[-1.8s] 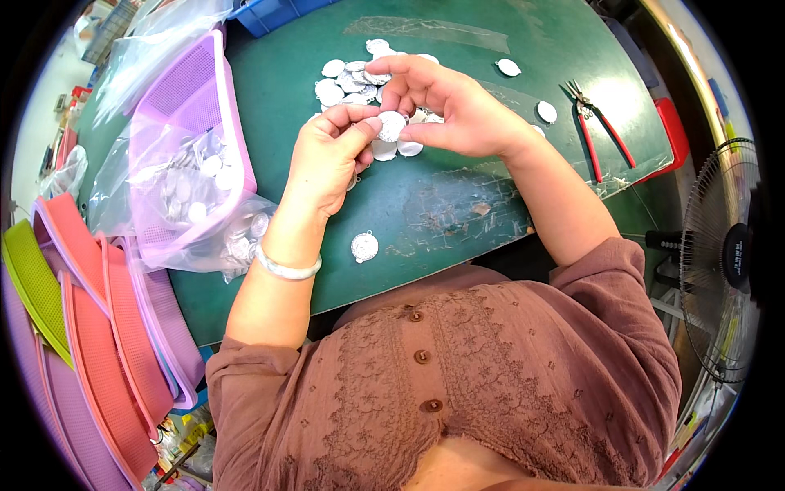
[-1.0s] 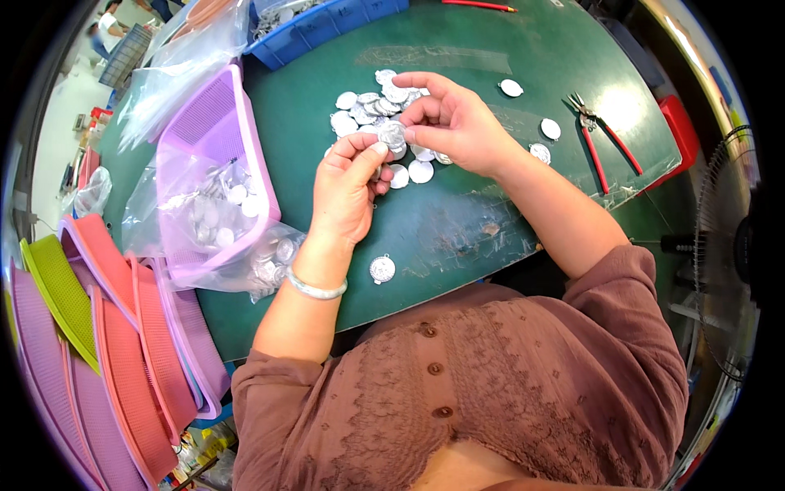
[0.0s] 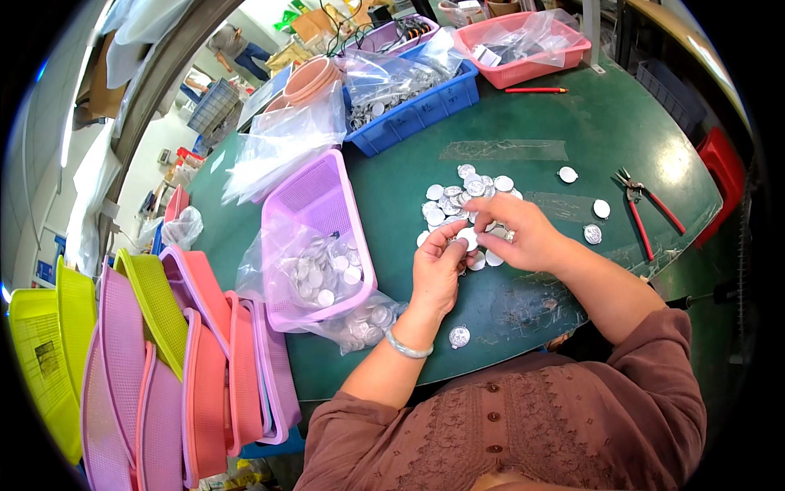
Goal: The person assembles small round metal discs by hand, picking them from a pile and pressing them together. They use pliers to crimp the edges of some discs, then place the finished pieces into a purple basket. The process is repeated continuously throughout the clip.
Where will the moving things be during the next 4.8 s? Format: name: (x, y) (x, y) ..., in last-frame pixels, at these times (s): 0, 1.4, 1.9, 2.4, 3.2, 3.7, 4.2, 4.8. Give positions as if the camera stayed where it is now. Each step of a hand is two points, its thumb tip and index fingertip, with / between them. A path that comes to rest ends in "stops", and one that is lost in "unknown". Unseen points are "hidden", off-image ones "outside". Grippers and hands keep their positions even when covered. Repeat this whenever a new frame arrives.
round silver metal disc: (466, 239) (462, 241) (461, 255) (466, 261) (460, 257) (456, 256) (454, 262) hidden
round silver metal disc: hidden hidden (507, 218) (474, 225) (471, 232) (469, 236) (461, 250) (467, 265)
round silver metal disc: hidden hidden hidden hidden hidden (497, 236) (499, 239) (479, 232)
right hand: (486, 241)/(470, 209) (520, 206)/(495, 190) (513, 220)/(493, 196) (486, 228)/(470, 199) (490, 231)/(463, 207) (509, 213)/(480, 193) (506, 239)/(476, 215) (493, 233)/(466, 191)

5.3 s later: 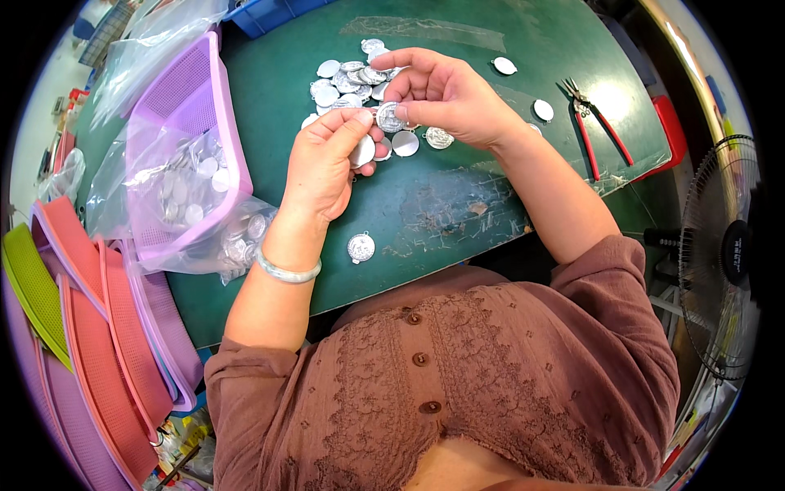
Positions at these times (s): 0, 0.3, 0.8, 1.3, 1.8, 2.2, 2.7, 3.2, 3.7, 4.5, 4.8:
round silver metal disc: (362, 151) (362, 151) (359, 146) (364, 152) (363, 154) (365, 155) (337, 125) (330, 125) (351, 148) (357, 150) (359, 151)
round silver metal disc: (390, 117) (390, 109) (376, 115) (372, 120) (364, 124) (372, 126) (398, 190) (394, 207) stops
round silver metal disc: hidden hidden (381, 149) (381, 149) (381, 149) (381, 149) (381, 149) (381, 149) (382, 116) stops
left hand: (365, 112)/(374, 118) (360, 112)/(375, 119) (362, 118)/(372, 103) (374, 120)/(371, 111) (376, 119)/(366, 121) (375, 124)/(376, 119) (339, 113)/(340, 97) (333, 118)/(334, 97) (356, 113)/(364, 111) (373, 120)/(372, 116) (354, 108)/(379, 111)
right hand: (400, 112)/(374, 71) (398, 105)/(382, 62) (395, 117)/(369, 57) (394, 118)/(371, 67) (396, 125)/(364, 74) (394, 121)/(371, 74) (407, 178)/(368, 155) (386, 158)/(361, 121) (396, 124)/(369, 70) (392, 116)/(374, 72) (392, 126)/(362, 86)

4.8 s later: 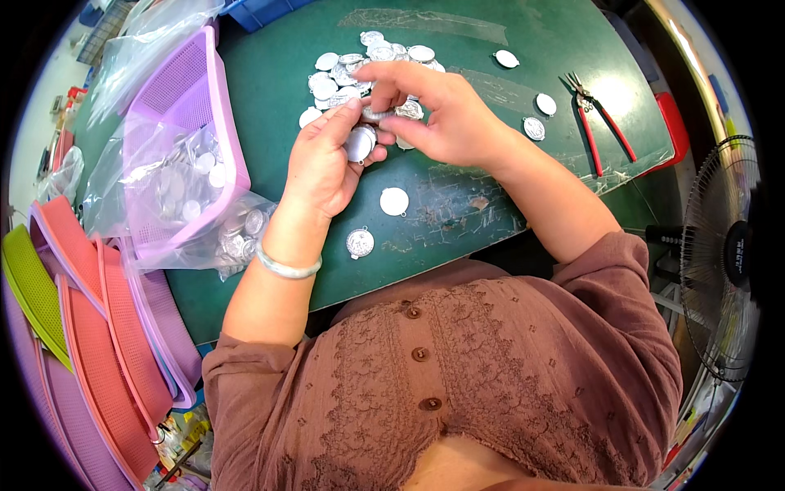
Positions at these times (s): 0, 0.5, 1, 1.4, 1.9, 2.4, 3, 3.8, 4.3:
round silver metal disc: (358, 145) (348, 146) (346, 152) (344, 152) (353, 159) (347, 158) hidden hidden hidden
round silver metal disc: (377, 113) (369, 114) (356, 125) (353, 122) (361, 145) (358, 143) hidden hidden hidden
round silver metal disc: (406, 142) (406, 142) (408, 133) (398, 103) (384, 103) (374, 107) (381, 118) (381, 116) (386, 122)
left hand: (353, 101)/(379, 103) (331, 97)/(368, 98) (346, 100)/(364, 107) (344, 101)/(365, 100) (370, 110)/(375, 112) (363, 108)/(368, 111) (376, 113)/(371, 115) stops
right hand: (392, 119)/(361, 78) (417, 146)/(396, 97) (416, 134)/(394, 94) (408, 92)/(400, 67) (400, 99)/(389, 66) (399, 103)/(374, 57) (392, 108)/(371, 69) (394, 108)/(375, 72) (393, 114)/(376, 85)

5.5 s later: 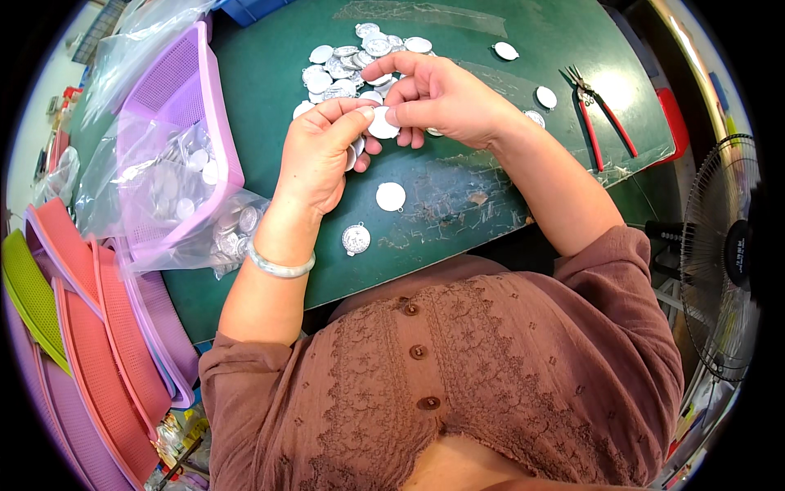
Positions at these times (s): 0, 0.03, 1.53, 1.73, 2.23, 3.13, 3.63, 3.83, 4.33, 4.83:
round silver metal disc: (383, 122) (383, 122) (398, 215) stops
round silver metal disc: hidden hidden (365, 110) (370, 109) (350, 94) (357, 86) (359, 99) (352, 104) (333, 119) (334, 126)
round silver metal disc: hidden hidden hidden hidden (370, 106) (382, 124) stops
left hand: (369, 108)/(376, 107) (369, 108)/(376, 107) (366, 118)/(354, 93) (375, 120)/(362, 99) (339, 91)/(342, 93) (345, 90)/(359, 83) (347, 100)/(358, 80) (351, 95)/(353, 87) (332, 91)/(333, 90) (337, 95)/(340, 92)
right hand: (390, 116)/(369, 83) (390, 115)/(369, 83) (385, 99)/(371, 66) (390, 99)/(375, 66) (376, 110)/(359, 70) (378, 90)/(369, 53) (383, 86)/(367, 52) (384, 93)/(367, 61) (395, 129)/(362, 104) (392, 128)/(356, 91)

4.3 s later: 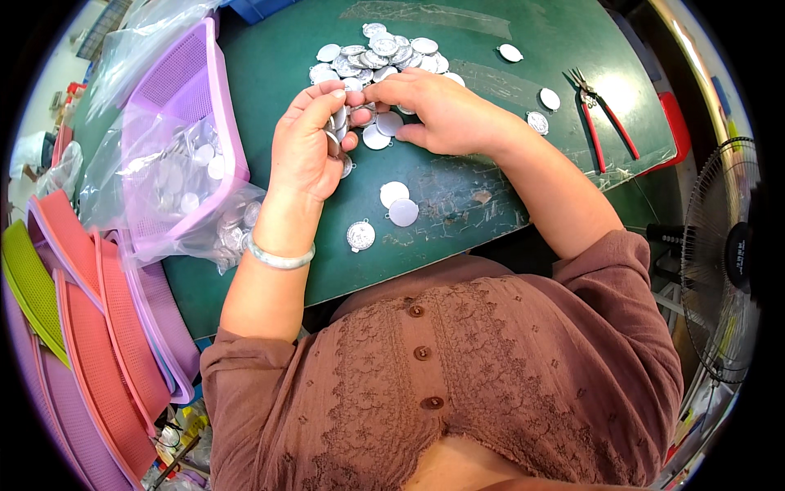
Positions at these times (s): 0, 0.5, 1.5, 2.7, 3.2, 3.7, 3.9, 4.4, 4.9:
round silver metal disc: (389, 123) (392, 122) (391, 97) (385, 92) (393, 79) (397, 76) (397, 77) (394, 61) (459, 139)
left hand: (339, 89)/(340, 88) (343, 93)/(347, 90) (375, 108)/(384, 118) (361, 96)/(373, 109) (366, 98)/(371, 96) (180, 97)/(190, 81) (72, 114)/(78, 112) (83, 90)/(92, 83) (453, 144)/(460, 140)
right hand: (401, 128)/(368, 103) (398, 127)/(363, 90) (392, 78)/(380, 58) (392, 78)/(381, 60) (402, 67)/(385, 53) (407, 64)/(391, 54) (405, 67)/(388, 57) (404, 52)/(384, 40) (483, 128)/(469, 86)

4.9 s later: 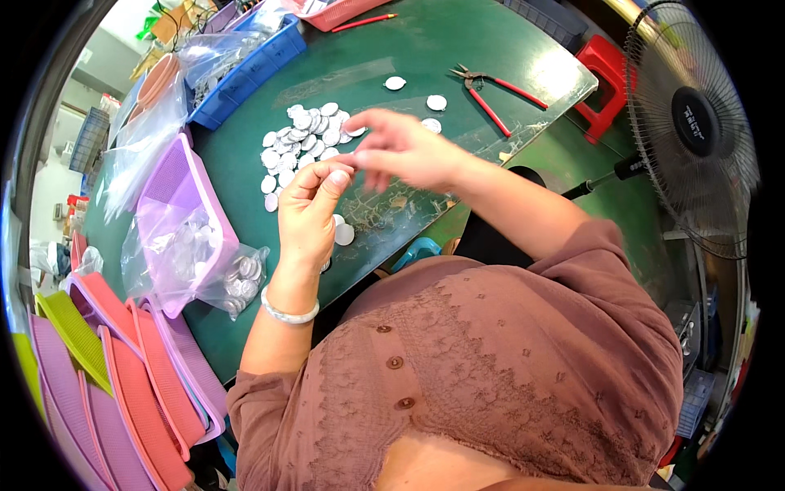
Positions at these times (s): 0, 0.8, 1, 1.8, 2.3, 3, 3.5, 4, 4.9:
red-handled pliers: (491, 93) (506, 73) (467, 94) (383, 213) (384, 215) (384, 220) (379, 221) (378, 228) (378, 230)
round silver metal disc: (342, 167) (322, 206) (322, 208) (321, 228) (318, 230) (319, 234) (316, 234) (314, 240) (316, 243)
left hand: (341, 172)/(347, 167) (326, 203)/(333, 191) (324, 205)/(335, 195) (323, 225)/(336, 223) (323, 229)/(334, 231) (324, 234)/(332, 236) (319, 229)/(328, 236) (318, 235)/(332, 234) (320, 238)/(333, 239)
right hand: (364, 152)/(350, 127) (504, 78)/(501, 63) (479, 110)/(466, 87) (410, 228)/(379, 198) (407, 231)/(375, 209) (411, 234)/(379, 215) (406, 233)/(377, 208) (401, 244)/(379, 229) (405, 241)/(378, 222)

